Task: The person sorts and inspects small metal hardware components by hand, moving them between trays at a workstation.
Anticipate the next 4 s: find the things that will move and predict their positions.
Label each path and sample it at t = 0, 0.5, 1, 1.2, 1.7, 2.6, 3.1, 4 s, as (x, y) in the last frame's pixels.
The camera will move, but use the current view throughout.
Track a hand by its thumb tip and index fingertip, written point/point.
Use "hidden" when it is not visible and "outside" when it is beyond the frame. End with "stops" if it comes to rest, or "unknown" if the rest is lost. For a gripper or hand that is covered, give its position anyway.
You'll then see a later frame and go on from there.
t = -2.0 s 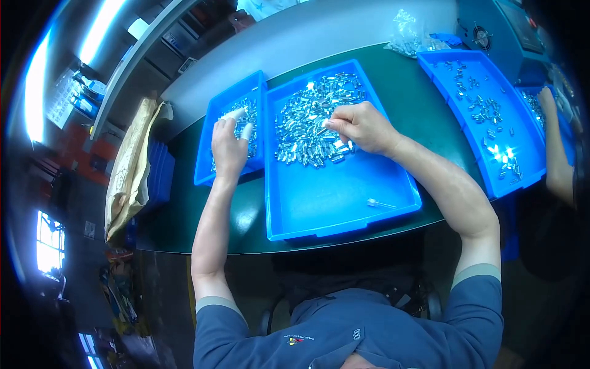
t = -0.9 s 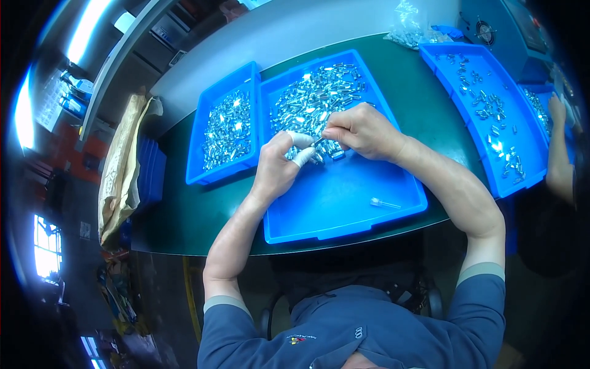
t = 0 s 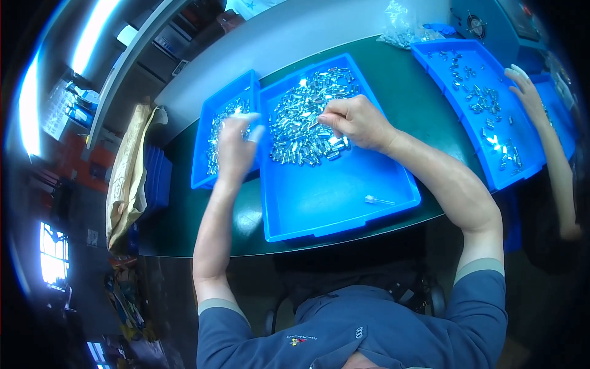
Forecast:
thin metal rod tool: (319, 121) (317, 130) (316, 131) (316, 129) (317, 132) (319, 121) (317, 126) (317, 132)
small shiny metal sleeve: hidden (299, 135) (307, 133) (309, 133) (311, 138) hidden hidden hidden
small shiny metal sleeve: hidden hidden hidden hidden hidden hidden (299, 135) (311, 137)
left hand: (262, 130)/(258, 119) (302, 140)/(302, 127) (302, 135)/(300, 127) (304, 137)/(306, 129) (309, 145)/(314, 136) (279, 138)/(278, 124) (301, 142)/(298, 132) (309, 146)/(309, 135)

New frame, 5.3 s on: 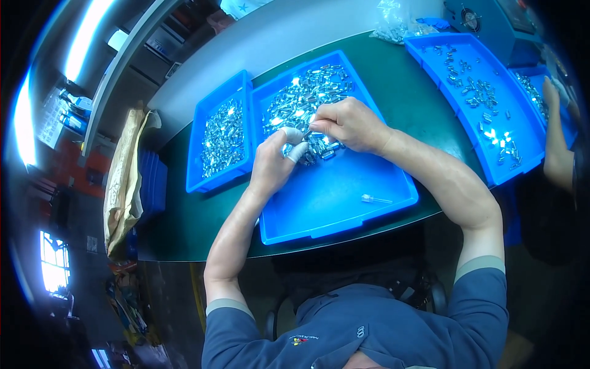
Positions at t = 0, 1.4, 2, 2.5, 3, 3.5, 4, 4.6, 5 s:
thin metal rod tool: (309, 131) (311, 124) (311, 132) (310, 136) (314, 138) (300, 116) (222, 309) (231, 307) (220, 307)
left hand: (305, 146)/(300, 138) (277, 149)/(276, 139) (284, 151)/(282, 145) (305, 151)/(299, 142) (306, 149)/(302, 142) (263, 132)/(258, 127) (287, 163)/(286, 152) (287, 166)/(286, 159) (289, 167)/(288, 161)
right hand: (314, 126)/(319, 126) (313, 122)/(323, 125) (314, 128)/(322, 128) (313, 131)/(321, 131) (314, 133)/(325, 133) (296, 110)/(308, 122) (202, 242)/(219, 285) (223, 259)/(237, 302) (220, 239)/(233, 292)

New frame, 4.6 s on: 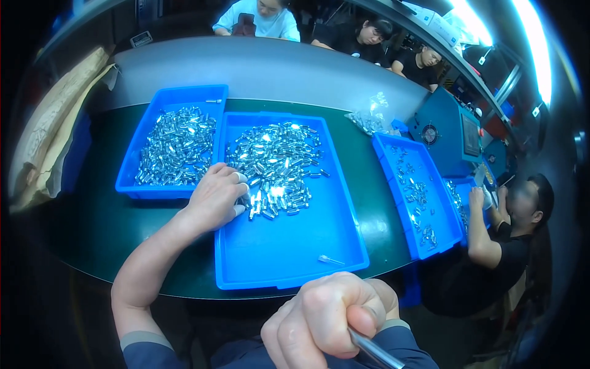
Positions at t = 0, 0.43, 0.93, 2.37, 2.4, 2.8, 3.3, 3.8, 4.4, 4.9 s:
thin metal rod tool: (374, 351) (379, 352) (351, 319) (264, 177) (265, 175) (270, 166) (257, 186) (252, 189) (262, 176) (254, 187)
left hand: (239, 206)/(241, 198) (239, 207)/(241, 201) (242, 204)/(242, 197) (233, 180)/(233, 170) (227, 175)/(226, 165) (234, 207)/(235, 192) (246, 195)/(244, 185) (246, 197)/(245, 188) (228, 190)/(231, 176) (243, 196)/(240, 188)
right hand: (367, 311)/(339, 355) (369, 292)/(353, 343) (365, 275)/(330, 306) (273, 173)/(274, 185) (274, 172)/(275, 184) (278, 162)/(280, 177) (264, 183)/(268, 189) (257, 187)/(266, 189) (270, 171)/(271, 185) (261, 182)/(266, 190)

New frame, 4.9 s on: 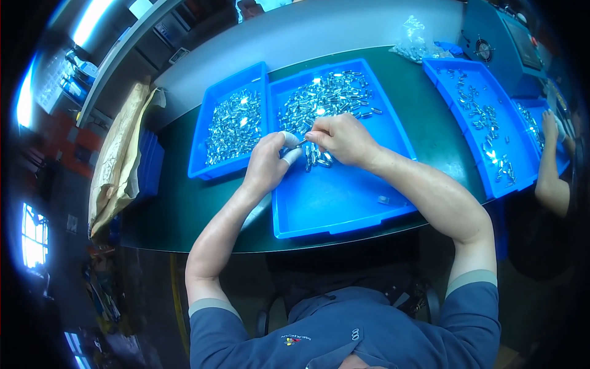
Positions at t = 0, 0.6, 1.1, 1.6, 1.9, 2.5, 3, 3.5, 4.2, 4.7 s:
thin metal rod tool: (303, 141) (303, 148) (305, 127) (303, 135) (304, 133) (307, 134) (309, 134) (312, 119) (309, 131) (311, 134)
left hand: (299, 152)/(294, 146) (300, 155)/(295, 149) (258, 127)/(253, 119) (297, 151)/(294, 142) (294, 149)/(293, 141) (297, 144)/(295, 135) (298, 144)/(295, 135) (276, 131)/(270, 123) (297, 148)/(294, 140) (302, 145)/(299, 137)
right hand: (307, 135)/(317, 142) (308, 145)/(318, 142) (311, 119)/(319, 130) (308, 129)/(318, 136) (308, 129)/(318, 136) (312, 128)/(320, 132) (315, 126)/(321, 134) (318, 116)/(325, 123) (315, 125)/(321, 130) (317, 127)/(321, 130)

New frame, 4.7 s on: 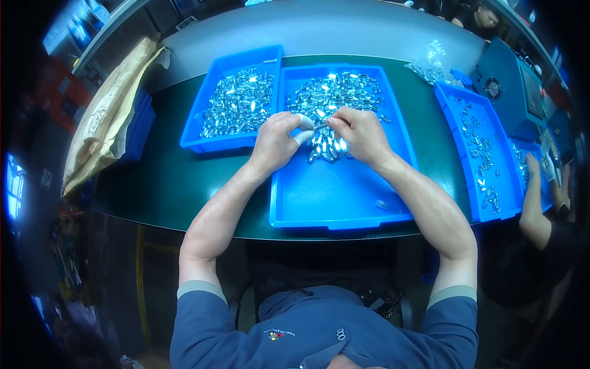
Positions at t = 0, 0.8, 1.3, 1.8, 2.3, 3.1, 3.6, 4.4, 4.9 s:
thin metal rod tool: (322, 126) (320, 120) (318, 120) (317, 123) (323, 114) (318, 120) (323, 114) (320, 125) (318, 129)
left hand: (309, 135)/(308, 127) (275, 115)/(276, 100) (292, 140)/(289, 130) (306, 119)/(306, 109) (305, 117)/(302, 109) (307, 125)/(307, 119) (286, 121)/(283, 108) (307, 134)/(306, 127) (307, 137)/(306, 129)
right hand: (329, 121)/(332, 125) (328, 115)/(332, 127) (326, 115)/(332, 130) (324, 118)/(331, 132) (331, 110)/(333, 123) (325, 114)/(326, 129) (329, 107)/(331, 124) (326, 120)/(331, 131) (323, 122)/(329, 131)

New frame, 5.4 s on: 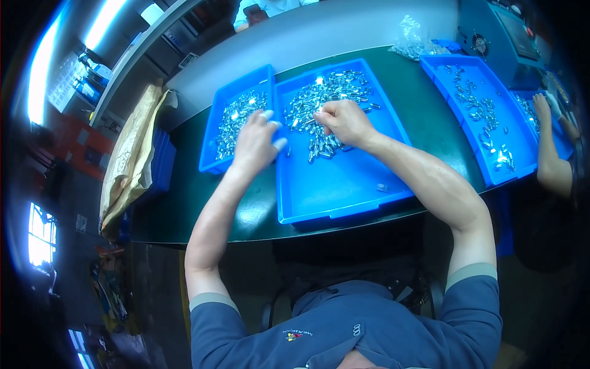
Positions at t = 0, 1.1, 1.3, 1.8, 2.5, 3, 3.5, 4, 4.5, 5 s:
thin metal rod tool: (311, 120) (308, 121) (306, 121) (306, 123) (311, 124) (317, 115) (312, 133) (311, 131) (312, 120) (309, 127)
left hand: (281, 141)/(278, 126) (294, 127)/(292, 122) (295, 129)/(293, 125) (295, 130)/(294, 126) (300, 131)/(298, 127) (314, 160)/(305, 150) (305, 143)/(300, 136) (303, 140)/(300, 134) (311, 156)/(313, 142) (292, 123)/(292, 119)

